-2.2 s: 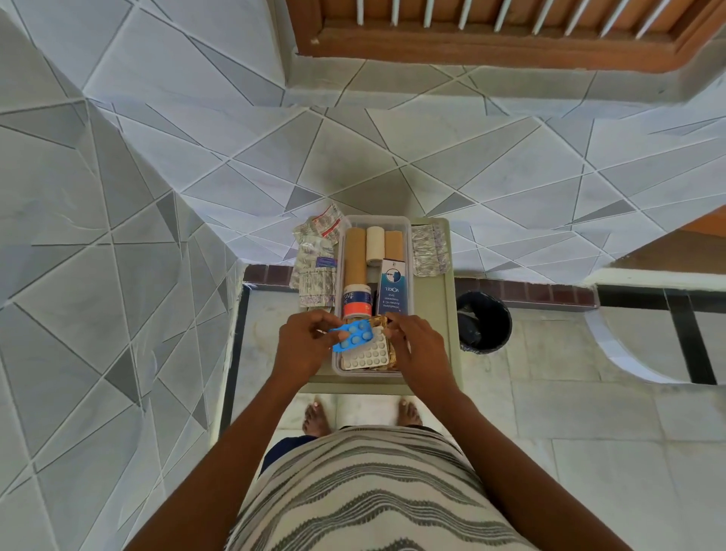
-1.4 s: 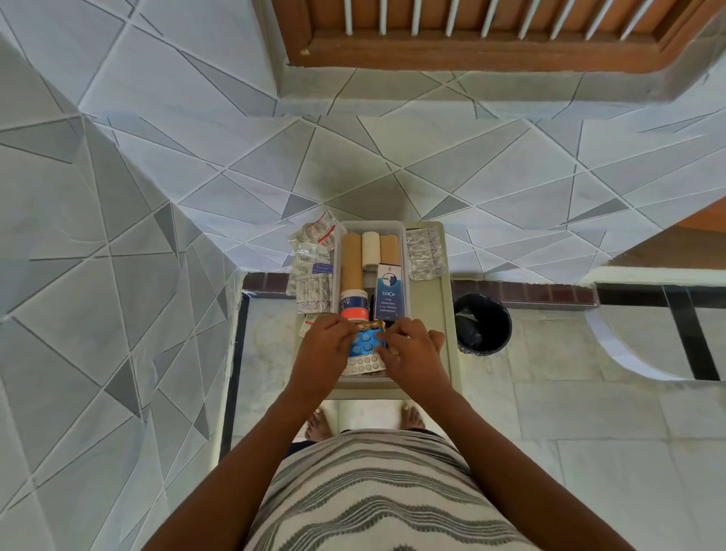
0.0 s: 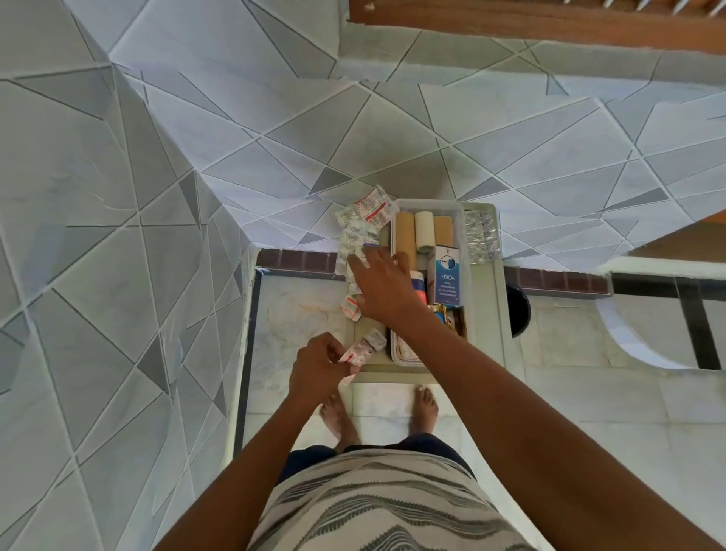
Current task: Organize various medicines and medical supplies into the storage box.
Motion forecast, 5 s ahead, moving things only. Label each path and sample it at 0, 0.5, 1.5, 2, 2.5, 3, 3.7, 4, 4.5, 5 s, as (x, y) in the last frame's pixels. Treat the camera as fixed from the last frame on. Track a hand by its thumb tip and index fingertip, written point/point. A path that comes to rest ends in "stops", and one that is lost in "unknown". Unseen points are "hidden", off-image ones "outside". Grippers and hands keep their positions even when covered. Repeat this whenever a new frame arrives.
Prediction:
white medicine strip with red print: (363, 351) (300, 303) (373, 280) (395, 292) (436, 325) (430, 346) stops
yellow and silver blister pack: (355, 276) (380, 285) (439, 306) (412, 340) (419, 322) stops
white medicine strip with red line: (353, 307) (353, 307) (353, 307) (353, 307) (353, 307) (353, 307) (353, 307) (362, 295) (356, 300) (355, 305)
left hand: (360, 369)/(343, 358) (303, 314)/(296, 317) (371, 290)/(369, 284) (400, 305)/(390, 291) (427, 328)/(426, 316) (425, 349)/(424, 328) (420, 338)/(419, 324) (372, 303)/(360, 294) (363, 314)/(346, 303) (349, 317)/(345, 304)
right hand: (360, 300)/(356, 261) (358, 293)/(357, 268) (454, 294)/(458, 285) (422, 325)/(426, 298) (463, 304)/(464, 286) (449, 346)/(452, 334) (444, 344)/(448, 324) (433, 317)/(436, 305) (371, 268)/(356, 243) (369, 264)/(353, 251)

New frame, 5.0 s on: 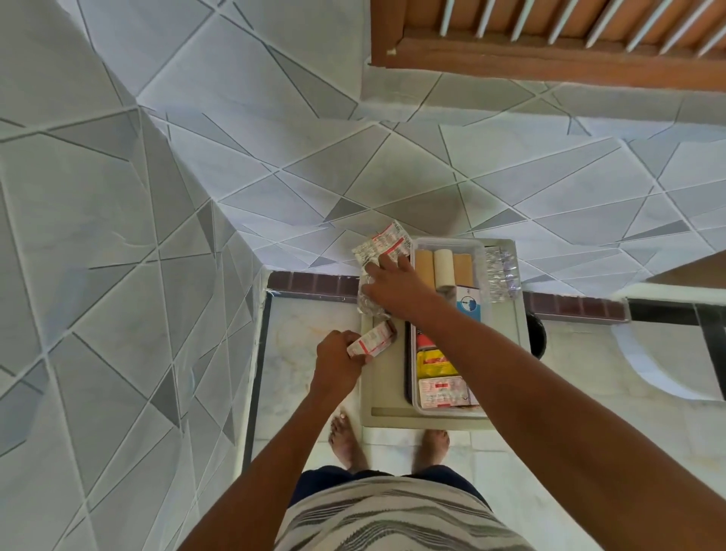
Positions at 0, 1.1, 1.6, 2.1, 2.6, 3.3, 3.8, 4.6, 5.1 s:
white medicine strip with red line: (372, 341) (403, 328) (432, 328) (426, 328) (424, 328) (423, 337) (423, 337) (423, 337) hidden
small purple-backed blister pack: hidden (461, 331) (457, 328) (448, 323) (451, 326) (450, 333) (450, 333) (450, 333) hidden
large silver blister pack of white tablets: (370, 293) (370, 293) (370, 293) (370, 293) (370, 293) (377, 290) (372, 303) (433, 292) (436, 317)
silver foil blister pack: (501, 270) (501, 270) (501, 270) (501, 270) (501, 270) (497, 271) (511, 285) (473, 295) (466, 309)
left hand: (367, 359)/(363, 345) (409, 349)/(392, 327) (451, 346)/(444, 326) (445, 357)/(443, 334) (444, 353)/(437, 330) (384, 305)/(358, 288) (371, 313)/(364, 315) (441, 306)/(429, 279) (436, 327)/(435, 299)
right hand: (388, 303)/(371, 290) (478, 339)/(486, 334) (483, 351)/(482, 329) (477, 339)/(471, 315) (478, 337)/(468, 318) (497, 293)/(523, 282) (522, 303)/(530, 306) (486, 301)/(496, 289) (483, 331)/(483, 292)

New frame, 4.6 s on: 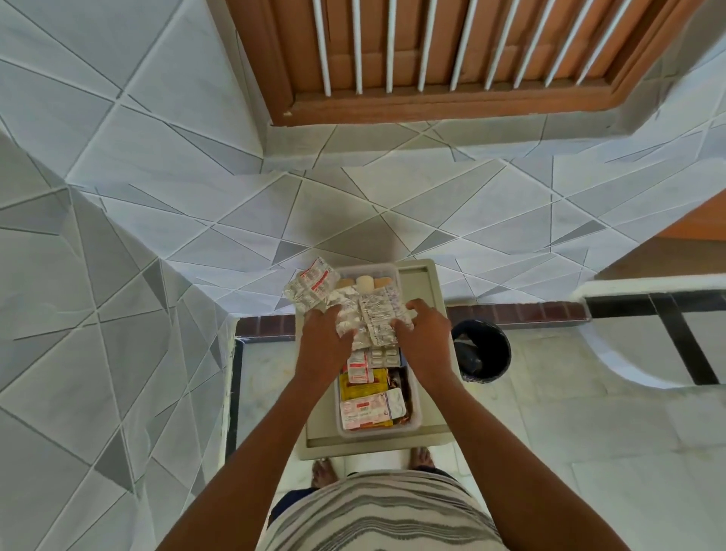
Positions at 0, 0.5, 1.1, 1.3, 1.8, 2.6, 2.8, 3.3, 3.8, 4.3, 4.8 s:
large silver blister pack of white tablets: (351, 317) (356, 340) (360, 345) (360, 344) (354, 342) stops
silver foil blister pack: (385, 315) (382, 328) (381, 326) (381, 326) (380, 333) (380, 326) stops
silver blister pack with red stripe: (311, 284) (311, 284) (311, 284) (311, 284) (311, 284) (302, 277) (300, 258) (376, 348) (375, 399) stops
left hand: (356, 329)/(343, 305) (353, 350)/(352, 323) (354, 360)/(348, 321) (354, 359)/(348, 320) (329, 330)/(329, 309) (288, 293)/(278, 287) (281, 273)/(273, 271) (337, 376)/(329, 346) (351, 401)/(351, 371) (351, 417)/(348, 389) (357, 400)/(352, 364)
right hand: (396, 319)/(406, 306) (402, 348)/(395, 311) (380, 345)/(373, 307) (384, 344)/(373, 307) (379, 314)/(369, 303) (327, 260)/(318, 256) (317, 242)/(316, 237) (393, 335)/(395, 312) (390, 395)/(399, 370) (395, 404)/(408, 385) (381, 398)/(381, 343)

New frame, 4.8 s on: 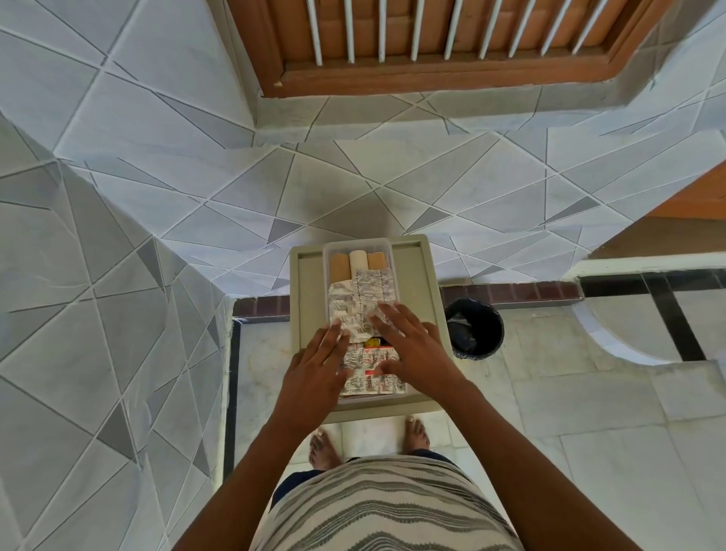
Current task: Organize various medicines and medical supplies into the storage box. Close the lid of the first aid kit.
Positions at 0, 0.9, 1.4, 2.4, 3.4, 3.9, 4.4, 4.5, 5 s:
large silver blister pack of white tablets: (347, 311) (347, 311) (345, 314) (299, 316) (343, 305) (341, 300) hidden hidden hidden
silver foil blister pack: (377, 294) (377, 294) (373, 296) (329, 299) (370, 293) hidden hidden hidden hidden
silver blister pack with red stripe: (372, 370) (368, 371) (366, 373) (317, 372) (364, 357) (374, 361) (374, 361) (374, 361) hidden
clear plastic storage box: (364, 320) (364, 319) (360, 314) (302, 318) (361, 306) (384, 320) (384, 320) (384, 320) hidden
dark first aid lid with green label: hidden hidden hidden (372, 321) (416, 257) (412, 273) (387, 309) (379, 313) (361, 320)
left hand: (349, 368)/(344, 334) (321, 298)/(326, 314) (321, 293)/(322, 308) (278, 293)/(277, 311) (317, 281)/(315, 295) (408, 273)/(409, 274) (351, 293)/(357, 289) (341, 294)/(348, 287) (325, 306)/(324, 309)
right hand: (373, 367)/(373, 314) (411, 340)/(402, 344) (406, 338)/(405, 337) (395, 335)/(401, 334) (438, 313)/(435, 306) (417, 315)/(425, 298) (426, 307)/(425, 303) (416, 315)/(417, 313) (394, 328)/(397, 326)

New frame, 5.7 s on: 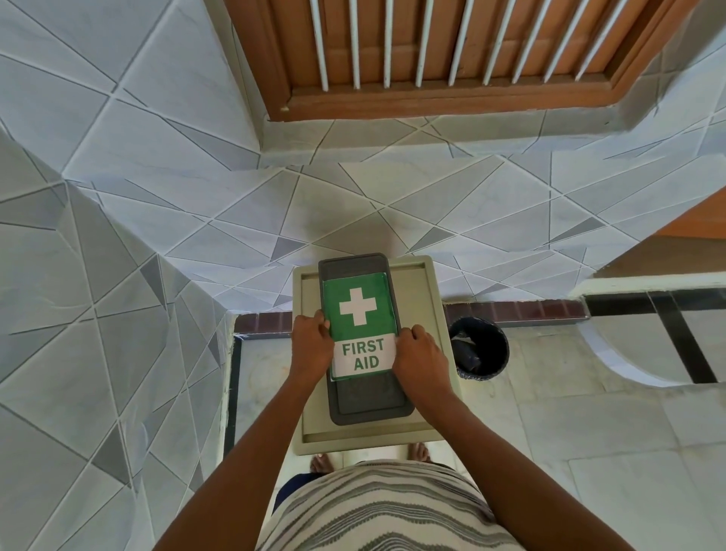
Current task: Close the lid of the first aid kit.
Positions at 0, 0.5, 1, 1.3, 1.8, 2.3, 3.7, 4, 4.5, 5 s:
left hand: (325, 320)/(328, 325) (311, 295)/(318, 307) (317, 247)/(324, 269) (320, 245)/(325, 269) (327, 240)/(325, 258) (327, 243)/(327, 260) (313, 260)/(322, 280) (314, 289)/(322, 318) (322, 329)/(329, 354) (326, 365)/(334, 385)
right hand: (397, 344)/(401, 345) (402, 291)/(409, 311) (380, 235)/(382, 260) (381, 237)/(387, 264) (373, 234)/(385, 260) (373, 235)/(383, 255) (385, 254)/(388, 283) (394, 281)/(394, 309) (399, 313)/(400, 342) (403, 346)/(403, 373)

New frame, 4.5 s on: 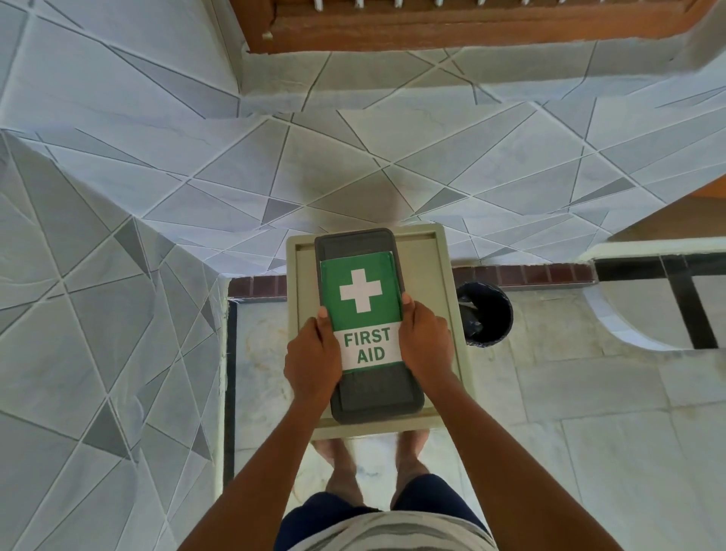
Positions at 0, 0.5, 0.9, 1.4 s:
left hand: (320, 312)/(329, 338) (325, 354)/(334, 373) (327, 363)/(335, 377) (334, 355)/(343, 344)
right hand: (408, 295)/(407, 325) (411, 332)/(410, 359) (413, 341)/(410, 367) (418, 342)/(411, 347)

